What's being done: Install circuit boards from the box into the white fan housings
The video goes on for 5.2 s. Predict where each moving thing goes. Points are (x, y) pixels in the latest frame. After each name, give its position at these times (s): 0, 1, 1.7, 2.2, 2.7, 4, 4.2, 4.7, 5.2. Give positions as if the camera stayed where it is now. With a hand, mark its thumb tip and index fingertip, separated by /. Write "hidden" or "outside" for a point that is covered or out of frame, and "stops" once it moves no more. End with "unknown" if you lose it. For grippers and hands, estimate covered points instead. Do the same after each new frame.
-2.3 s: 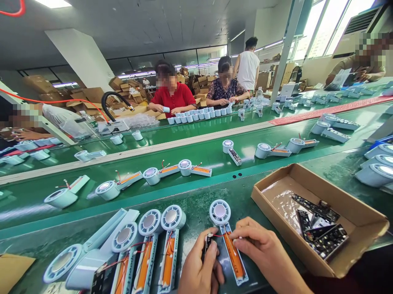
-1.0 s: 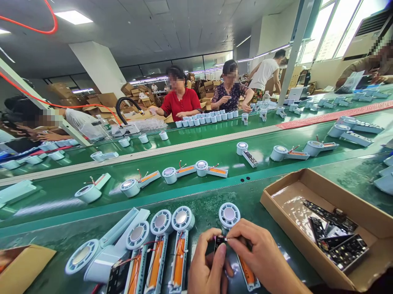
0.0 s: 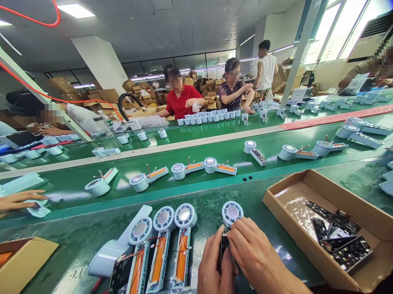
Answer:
white fan housing: (236, 231) (236, 231) (236, 231) (236, 231) (236, 231) (240, 242) (240, 243) (242, 240) (242, 240)
left hand: (223, 250)/(222, 229) (227, 257)/(223, 229) (229, 255)/(225, 228) unknown
right hand: (232, 238)/(232, 253) (233, 237)/(231, 245) (234, 242)/(227, 246) (238, 246)/(228, 243) (236, 250)/(230, 245) (251, 250)/(241, 263) (252, 252)/(244, 266) (240, 236)/(236, 239) (239, 239)/(230, 242)

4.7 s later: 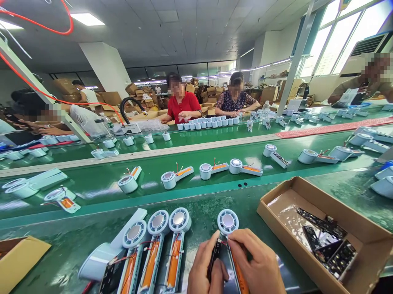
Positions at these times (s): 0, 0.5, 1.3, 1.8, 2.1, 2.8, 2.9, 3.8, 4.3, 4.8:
black circuit board: (214, 258) (218, 257) (218, 269) (252, 241) (248, 242) (253, 248) (253, 248) (242, 255) (249, 265) (247, 262)
left hand: (216, 256)/(217, 234) (212, 259)/(219, 233) (218, 256)/(213, 224) (234, 243)/(229, 215) (232, 237)/(227, 214) (229, 239)/(229, 207) (229, 238)/(229, 210) (233, 240)/(227, 216) (233, 240)/(228, 215) (230, 237)/(225, 213)
right hand: (232, 242)/(228, 244) (230, 243)/(222, 247) (229, 265)/(216, 257) (249, 240)/(255, 238) (256, 254)/(239, 245) (243, 244)/(238, 248) (245, 247)/(239, 244) (244, 261)/(240, 240) (259, 291)/(249, 264) (244, 250)/(240, 256)

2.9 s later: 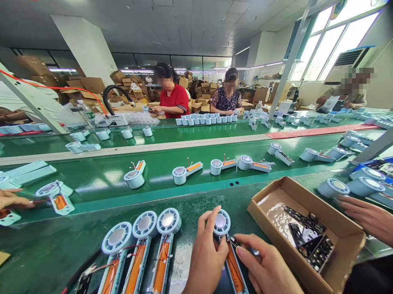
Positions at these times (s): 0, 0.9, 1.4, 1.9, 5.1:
white fan housing: (227, 247) (227, 249) (230, 248) (227, 245) (234, 158)
black circuit board: (243, 247) (233, 255) (239, 265) (237, 263) (238, 164)
right hand: (235, 247)/(230, 243) (234, 260)/(230, 240) (247, 290)/(239, 264) (235, 250)/(230, 256) (289, 209)/(285, 203)

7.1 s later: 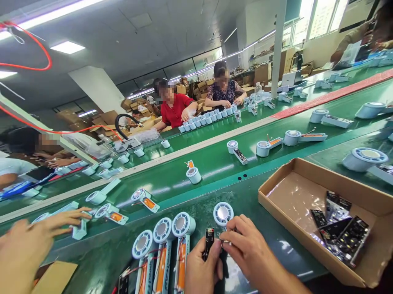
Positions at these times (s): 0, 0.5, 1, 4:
black circuit board: (209, 243) (210, 242) (217, 251) (217, 244)
left hand: (221, 237)/(222, 249) (221, 238)/(223, 252) (226, 248)/(227, 242) (219, 244)/(220, 227)
right hand: (227, 240)/(219, 245) (226, 238)/(225, 248) (228, 238)/(224, 245) (224, 234)/(227, 244)

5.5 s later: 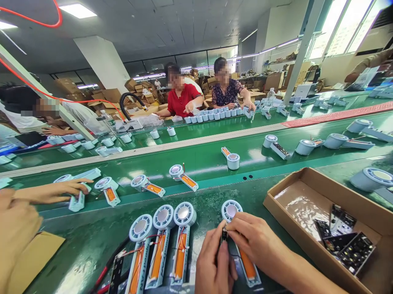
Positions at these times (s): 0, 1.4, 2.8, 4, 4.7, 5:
white fan housing: (239, 239) (239, 239) (239, 239) (236, 249) (234, 251) (233, 252)
black circuit board: (223, 240) (220, 247) (223, 245) (252, 222) (254, 243) (254, 245)
left hand: (224, 242)/(226, 223) (220, 246)/(222, 224) (219, 250)/(221, 222) (235, 235)/(234, 211) (233, 235)/(231, 210) (231, 237)/(231, 209)
right hand: (232, 226)/(233, 241) (234, 234)/(227, 244) (230, 235)/(231, 251) (253, 222)/(253, 212) (252, 235)/(241, 242) (257, 256)/(240, 244)

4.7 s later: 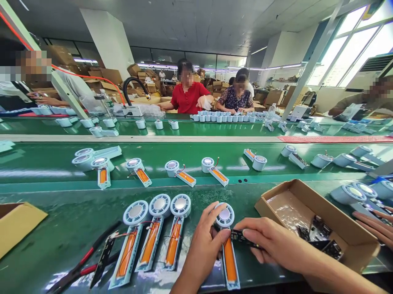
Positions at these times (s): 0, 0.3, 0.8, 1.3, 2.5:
black circuit board: (246, 238) (245, 240) (245, 248) (245, 247) (240, 251)
right hand: (244, 231)/(233, 237) (247, 250)/(232, 239) (242, 248)/(238, 238) (240, 247)/(236, 235) (250, 268)/(242, 257)

